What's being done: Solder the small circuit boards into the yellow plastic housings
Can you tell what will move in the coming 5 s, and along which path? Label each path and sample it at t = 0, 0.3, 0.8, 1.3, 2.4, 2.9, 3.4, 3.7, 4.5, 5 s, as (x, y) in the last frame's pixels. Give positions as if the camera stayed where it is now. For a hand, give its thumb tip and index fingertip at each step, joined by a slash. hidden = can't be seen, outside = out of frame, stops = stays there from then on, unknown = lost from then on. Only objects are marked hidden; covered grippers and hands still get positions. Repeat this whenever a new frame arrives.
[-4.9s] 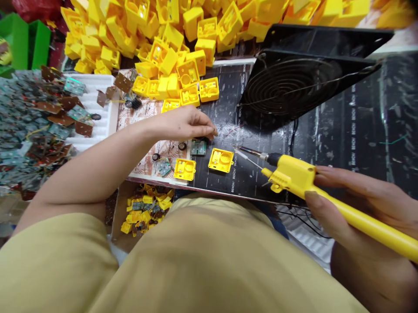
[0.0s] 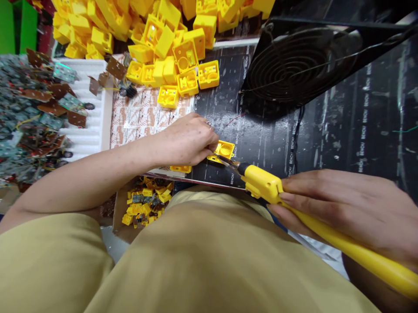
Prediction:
yellow soldering gun: (269, 188) (303, 185) (305, 179) (305, 178) (309, 173) (284, 158) (263, 145) (251, 138) (210, 144) (249, 143)
yellow plastic housing: (222, 152) (222, 152) (222, 152) (222, 152) (178, 170) hidden hidden hidden hidden hidden
yellow plastic housing: (181, 169) (181, 169) (181, 169) (181, 169) (162, 178) hidden hidden hidden hidden hidden
yellow plastic housing: (168, 96) (168, 96) (168, 96) (168, 96) (168, 96) (164, 94) (173, 125) (180, 145) (173, 158) (189, 154)
yellow plastic housing: (187, 83) (187, 83) (187, 83) (187, 83) (187, 83) (193, 119) (199, 155) (200, 155) (197, 157) (212, 159)
yellow plastic housing: (208, 75) (208, 75) (208, 75) (208, 75) (208, 75) (211, 75) (229, 149) (226, 150) (234, 158) (239, 163)
left hand: (207, 148)/(207, 151) (208, 148)/(205, 153) (208, 147)/(205, 153) (207, 148)/(205, 153) (161, 183)/(175, 173) (209, 96)/(214, 71) (206, 173)/(211, 133) (181, 163)/(184, 136) (172, 165)/(180, 146) (135, 55)/(127, 62)
right hand: (273, 204)/(281, 203) (300, 208)/(301, 198) (298, 196)/(300, 187) (301, 195)/(302, 183) (304, 197)/(328, 175) unknown

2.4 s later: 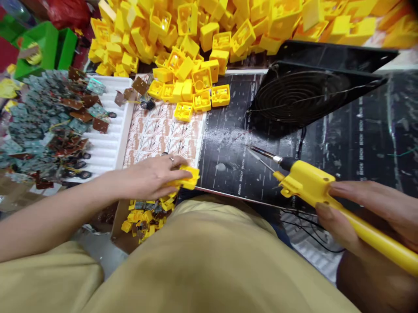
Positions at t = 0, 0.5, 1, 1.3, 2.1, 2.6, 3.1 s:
yellow soldering gun: (313, 187) (290, 172) (271, 159) (260, 152) (222, 155) (257, 156) (256, 150)
yellow plastic housing: (184, 111) (180, 108) (187, 136) (191, 154) (184, 166) (201, 163) (201, 163)
yellow plastic housing: (202, 101) (205, 131) (209, 164) (210, 165) (207, 166) (222, 168) (222, 168)
yellow plastic housing: (221, 96) (223, 95) (238, 160) (236, 161) (243, 169) (247, 174) (244, 170)
left hand: (173, 188)/(185, 180) (221, 113)/(225, 93) (216, 181)/(222, 145) (191, 171)/(196, 146) (183, 173)/(191, 155) (159, 75)/(151, 80) (80, 8)/(94, 13)

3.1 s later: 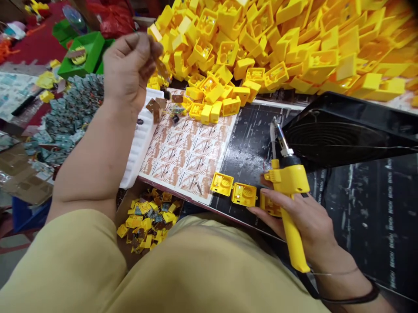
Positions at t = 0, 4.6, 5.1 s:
yellow soldering gun: (289, 187) hidden (301, 229)
yellow plastic housing: (270, 203) (303, 212) (303, 212)
small circuit board with wires: (159, 70) (221, 180) hidden
left hand: (152, 34)/(157, 37) (233, 182)/(229, 185) (231, 183)/(228, 185)

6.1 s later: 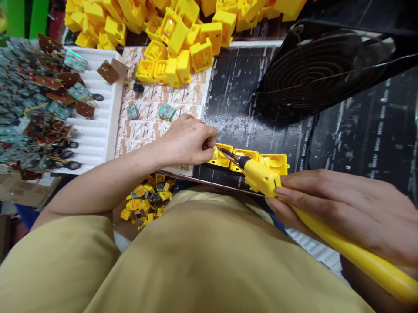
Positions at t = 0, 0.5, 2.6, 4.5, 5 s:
yellow soldering gun: (268, 182) (264, 191) (292, 186) hidden hidden
yellow plastic housing: (221, 155) (221, 155) (216, 151) (195, 170) (195, 170)
yellow plastic housing: (274, 163) (274, 163) (274, 163) (274, 163) (267, 160)
left hand: (207, 149)/(204, 151) (204, 153)/(202, 157) (207, 150)/(202, 156) (212, 147)/(208, 148) (187, 153)/(196, 146)
right hand: (275, 202)/(283, 199) (271, 207)/(275, 208) (297, 208)/(298, 189) unknown

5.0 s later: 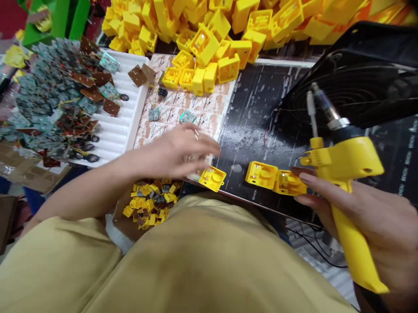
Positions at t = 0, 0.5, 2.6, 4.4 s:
yellow soldering gun: hidden (303, 144) (291, 197) (280, 187)
yellow plastic housing: (261, 175) (260, 159) (238, 155) (238, 155)
yellow plastic housing: (291, 175) (284, 172) (268, 164) (268, 164)
small green circuit board: (187, 117) (178, 114) hidden hidden
left hand: (209, 159)/(216, 152) (188, 124)/(183, 124) (222, 150)/(220, 152) (228, 145)/(226, 147)

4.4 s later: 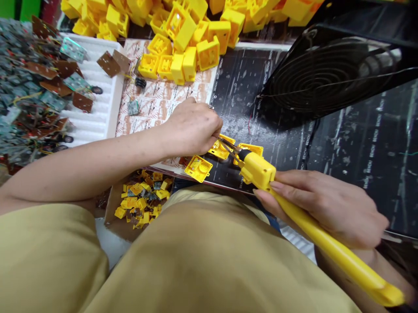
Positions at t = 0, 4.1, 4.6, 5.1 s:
yellow soldering gun: (263, 174) hidden hidden (262, 159)

